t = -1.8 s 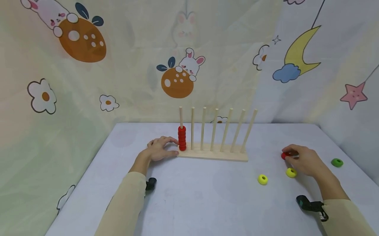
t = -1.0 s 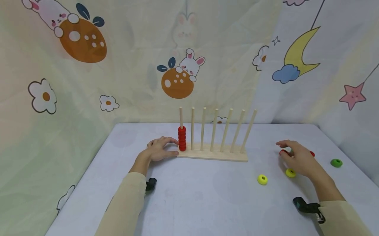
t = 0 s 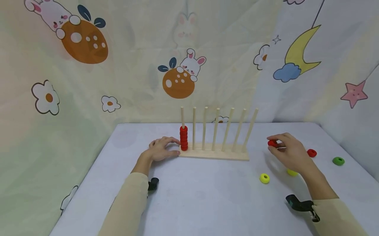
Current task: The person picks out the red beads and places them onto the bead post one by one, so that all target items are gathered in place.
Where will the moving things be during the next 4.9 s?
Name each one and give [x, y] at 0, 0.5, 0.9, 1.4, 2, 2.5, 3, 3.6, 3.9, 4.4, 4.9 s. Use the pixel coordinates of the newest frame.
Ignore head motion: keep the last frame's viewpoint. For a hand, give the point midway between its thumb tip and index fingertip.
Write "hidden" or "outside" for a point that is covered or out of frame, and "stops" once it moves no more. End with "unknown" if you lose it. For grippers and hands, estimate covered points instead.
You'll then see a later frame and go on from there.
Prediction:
red bead: [272, 144] [267, 141] [260, 138] [252, 135] [244, 129] [236, 127] [230, 126] [214, 120] [207, 119] [194, 118] [183, 108]
right hand: [270, 145] [265, 142] [258, 140] [251, 136] [240, 130] [234, 128] [227, 129] [211, 122] [203, 121] [190, 121] [182, 109]

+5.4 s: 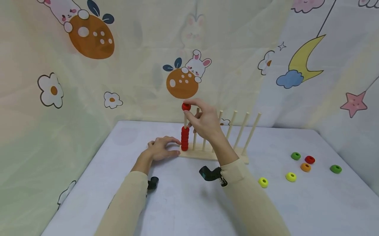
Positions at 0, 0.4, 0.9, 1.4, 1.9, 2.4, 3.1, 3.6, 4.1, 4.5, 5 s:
red bead: [186, 107] [185, 125] stops
right hand: [184, 107] [184, 109] [184, 112] [186, 122] [198, 129] [213, 134] [237, 139] [248, 143] [260, 143] [267, 144] [275, 146]

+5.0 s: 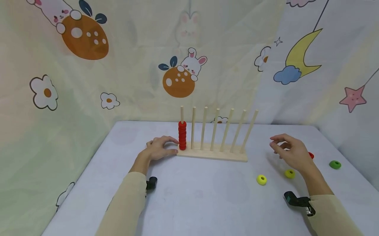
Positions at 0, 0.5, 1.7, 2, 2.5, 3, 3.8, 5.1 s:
red bead: [310, 155] [310, 155] [310, 155] [308, 157] [310, 157] [312, 158] [306, 147] [271, 136]
right hand: [273, 143] [288, 146] [313, 154] [312, 157] unknown

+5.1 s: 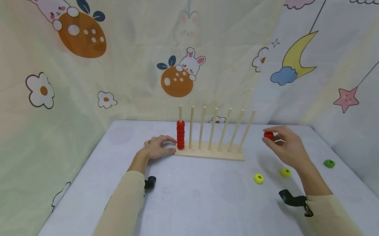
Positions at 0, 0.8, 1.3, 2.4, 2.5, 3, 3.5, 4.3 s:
red bead: [269, 135] [255, 133] [249, 130] [224, 124] [222, 122] [211, 118] [200, 114] [185, 105]
right hand: [266, 137] [253, 134] [247, 132] [222, 127] [220, 125] [209, 121] [199, 116] [182, 107]

